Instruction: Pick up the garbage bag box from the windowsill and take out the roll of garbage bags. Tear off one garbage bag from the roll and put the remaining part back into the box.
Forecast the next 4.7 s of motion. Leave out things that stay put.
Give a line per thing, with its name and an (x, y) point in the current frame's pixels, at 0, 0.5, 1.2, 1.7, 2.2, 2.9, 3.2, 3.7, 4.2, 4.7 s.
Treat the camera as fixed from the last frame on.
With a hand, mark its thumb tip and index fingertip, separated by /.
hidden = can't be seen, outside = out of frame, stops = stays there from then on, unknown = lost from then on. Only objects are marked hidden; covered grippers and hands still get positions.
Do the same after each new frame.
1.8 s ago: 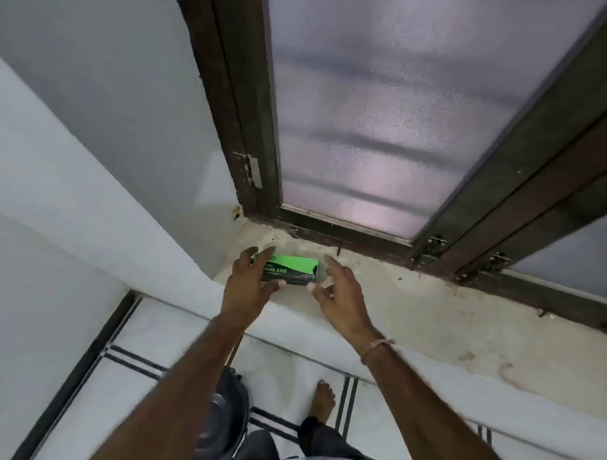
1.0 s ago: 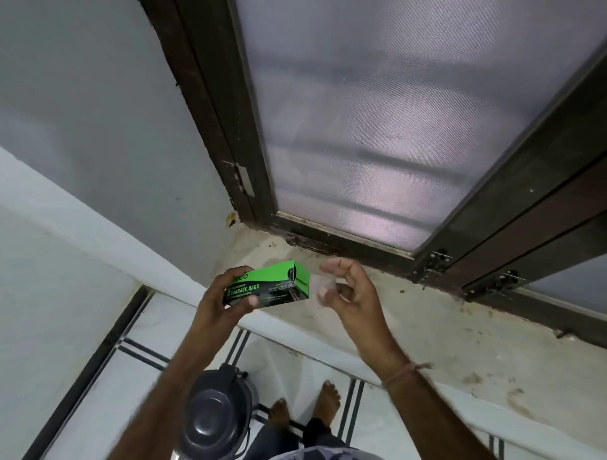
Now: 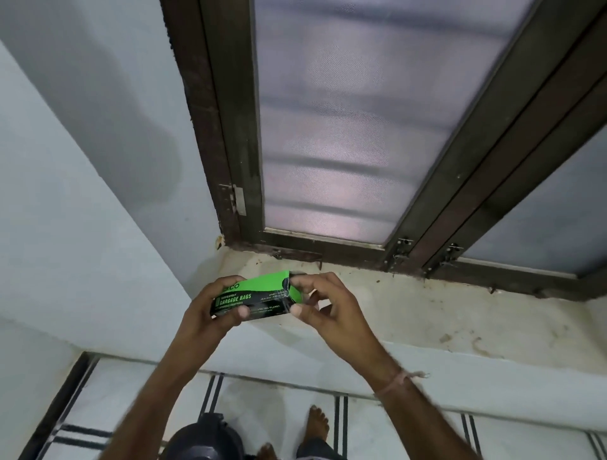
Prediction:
green and black garbage bag box: (253, 297) (259, 302) (292, 280) (287, 287) (280, 284) (274, 282) stops
roll of black garbage bags: hidden hidden hidden (340, 309) (364, 291) (300, 301) (304, 322) (270, 369) (233, 400) (228, 413)
single black garbage bag: hidden hidden hidden hidden hidden hidden (320, 308) (306, 348) (274, 377) (274, 374)
left hand: (246, 308)/(242, 282) (252, 316)/(248, 290) (282, 288)/(289, 250) (279, 297)/(282, 264) (261, 293)/(270, 268) (290, 289)/(299, 281) (293, 295)/(310, 293) (270, 327)/(289, 327) (228, 353)/(257, 349) (218, 363)/(257, 356)
right hand: (292, 307)/(291, 280) (305, 315)/(306, 293) (310, 311)/(312, 278) (339, 309)/(337, 299) (374, 298)/(370, 286) (306, 287)/(301, 283) (313, 287)/(306, 299) (321, 295)/(301, 304) (275, 339)/(275, 355) (289, 337)/(278, 356)

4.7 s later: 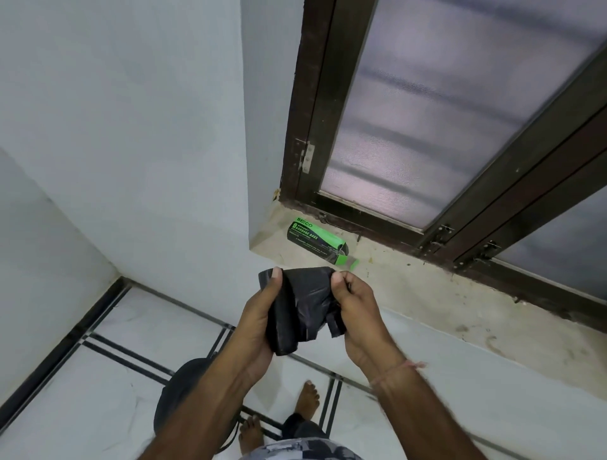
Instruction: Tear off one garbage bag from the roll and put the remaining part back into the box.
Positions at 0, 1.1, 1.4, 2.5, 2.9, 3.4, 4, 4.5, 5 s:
roll of black garbage bags: (278, 312) (280, 328) (284, 330) (283, 330) (285, 329) (287, 326) (294, 325) (283, 311) (277, 303)
single black garbage bag: (315, 300) (318, 315) (321, 315) (321, 316) (320, 319) (319, 317) (323, 312) (331, 311) (349, 315)
left hand: (279, 270)/(307, 278) (279, 280)/(311, 294) (279, 279)/(313, 296) (280, 282)/(309, 291) (286, 282)/(307, 291) (285, 282)/(311, 293) (289, 279)/(310, 288) (269, 268)/(287, 280) (268, 264)/(278, 267)
right hand: (334, 273)/(320, 287) (331, 289)/(326, 297) (310, 288)/(306, 302) (315, 289)/(308, 290) (306, 292)/(305, 289) (306, 285)/(305, 288) (303, 286)/(307, 290) (332, 272)/(326, 285) (328, 288)/(324, 284)

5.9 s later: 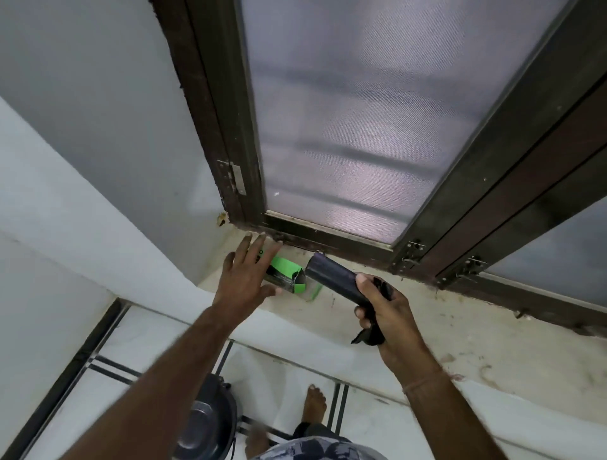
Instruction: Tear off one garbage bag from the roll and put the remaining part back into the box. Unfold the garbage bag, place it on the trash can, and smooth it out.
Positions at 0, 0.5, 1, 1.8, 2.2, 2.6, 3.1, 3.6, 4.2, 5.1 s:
green and black garbage bag box: (273, 268) (272, 262) (265, 266) (279, 277) (278, 274) (289, 283) (289, 283) (295, 288) (284, 279) (270, 277)
roll of black garbage bags: (343, 281) (346, 274) (333, 278) (325, 274) hidden hidden hidden hidden hidden hidden
single black garbage bag: (374, 323) (375, 308) (372, 282) (358, 289) (346, 287) (350, 272) (367, 287) (362, 283) (341, 286) (314, 341)
left hand: (279, 289)/(275, 244) (281, 279)/(274, 249) (273, 285)/(267, 253) (281, 294)/(281, 261) (285, 290)/(277, 258) (293, 299)/(289, 267) (291, 298)/(287, 268) (294, 302)/(297, 269) (284, 293)/(285, 263) (307, 310)/(306, 315)
right hand: (358, 278)/(353, 279) (359, 271)/(355, 269) (346, 273)/(342, 266) (335, 265)/(329, 264) (322, 274)/(318, 261) (323, 273)/(326, 262) (339, 275)/(332, 259) (332, 284)/(333, 285) (322, 283)/(320, 270) (318, 294)/(288, 309)

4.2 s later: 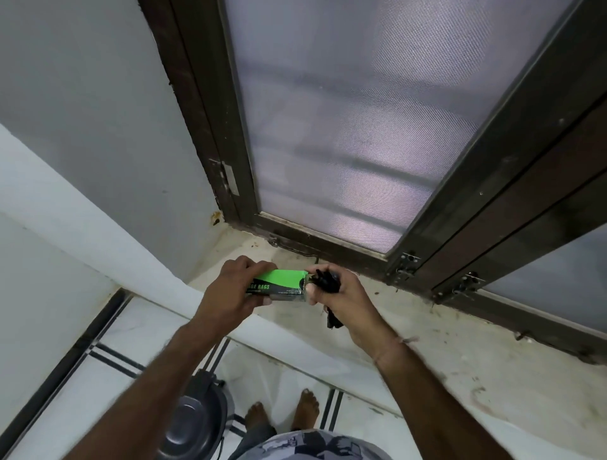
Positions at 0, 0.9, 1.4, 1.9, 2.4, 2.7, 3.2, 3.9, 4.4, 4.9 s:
green and black garbage bag box: (272, 284) (260, 280) stops
single black garbage bag: (330, 294) (297, 350) (178, 416) outside outside outside outside outside outside outside
left hand: (271, 298)/(275, 267) (291, 317)/(291, 322) (147, 398)/(151, 410) outside outside outside outside outside outside outside
right hand: (310, 290)/(309, 276) (304, 302)/(273, 314) (195, 367)/(173, 394) outside outside outside outside outside unknown

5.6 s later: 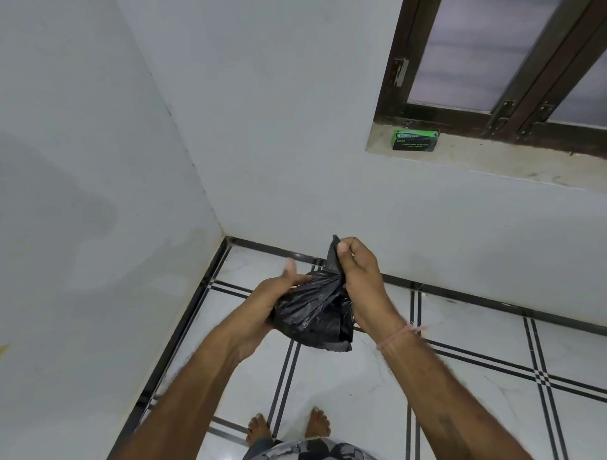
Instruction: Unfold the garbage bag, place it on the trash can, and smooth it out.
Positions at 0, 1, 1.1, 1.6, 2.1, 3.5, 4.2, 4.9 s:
single black garbage bag: (318, 308) (309, 291) (310, 289) (307, 300) (313, 295) (275, 291) (263, 298) (262, 289)
left hand: (302, 259)/(323, 284) (301, 266)/(316, 278) (298, 268)/(315, 278) (305, 271)/(307, 285) (249, 273)/(269, 284) (228, 270)/(244, 277) (212, 291)/(226, 287) (206, 248)/(233, 259)
right hand: (337, 241)/(334, 260) (327, 268)/(312, 273) (329, 268)/(314, 274) (319, 273)/(314, 283) (360, 274)/(345, 276) (337, 267)/(329, 256) (327, 264)/(314, 264) (325, 244)/(304, 259)

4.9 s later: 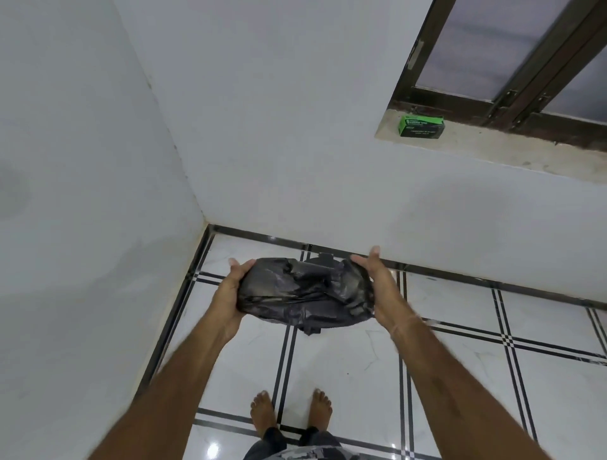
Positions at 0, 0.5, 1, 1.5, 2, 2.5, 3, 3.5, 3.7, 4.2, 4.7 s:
single black garbage bag: (305, 293) (290, 311) (289, 295) (291, 251) (320, 236) (323, 268) (323, 282) stops
left hand: (241, 252)/(266, 261) (236, 268)/(263, 287) (226, 247)/(258, 267) (203, 216)/(243, 231) (264, 205)/(288, 218) (287, 244)/(302, 255) (301, 255)/(304, 270) (306, 265)/(297, 263) (301, 267)/(297, 271) (322, 271)/(319, 266) (313, 258)/(313, 260)
right hand: (373, 243)/(345, 259) (330, 277)/(318, 303) (342, 256)/(320, 287) (394, 215)/(356, 226) (376, 208)/(352, 216) (365, 249)/(347, 254) (352, 263)/(341, 273) (355, 267)/(346, 271) (356, 267)/(346, 270) (353, 266)/(344, 269) (353, 258)/(344, 264)

